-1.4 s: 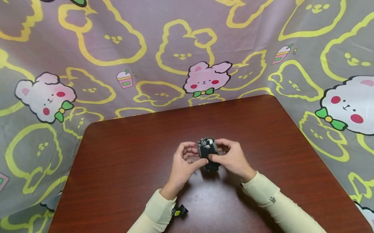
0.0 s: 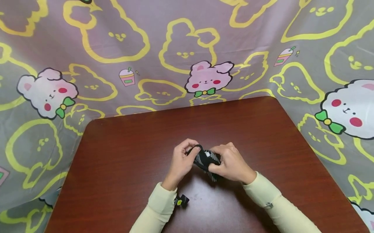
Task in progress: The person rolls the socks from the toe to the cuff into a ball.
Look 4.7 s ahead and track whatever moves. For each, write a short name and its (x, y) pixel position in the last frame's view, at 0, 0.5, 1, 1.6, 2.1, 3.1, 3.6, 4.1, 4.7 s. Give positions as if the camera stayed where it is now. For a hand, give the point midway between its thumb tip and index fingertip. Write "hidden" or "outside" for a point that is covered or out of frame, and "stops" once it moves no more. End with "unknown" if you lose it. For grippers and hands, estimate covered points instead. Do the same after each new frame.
black and gray striped rolled socks: (208, 162) (203, 165) (200, 166) (207, 162) (215, 154) (213, 141) (211, 141) (208, 148) (207, 154)
left hand: (200, 149) (200, 153) (196, 149) (198, 159) (199, 166) (206, 159) (205, 158) (207, 146) (203, 149)
right hand: (209, 161) (205, 161) (204, 160) (211, 156) (223, 148) (222, 142) (218, 141) (215, 147) (216, 147)

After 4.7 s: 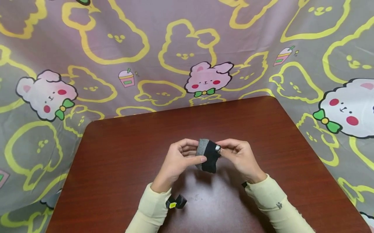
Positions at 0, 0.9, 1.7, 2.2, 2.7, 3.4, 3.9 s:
black and gray striped rolled socks: (208, 155) (208, 161) (207, 156) (205, 153) (203, 152) (202, 160) (202, 161)
left hand: (203, 150) (207, 157) (205, 151) (203, 149) (199, 144) (201, 150) (200, 151)
right hand: (217, 148) (221, 150) (217, 154) (215, 151) (212, 156) (209, 159) (208, 159)

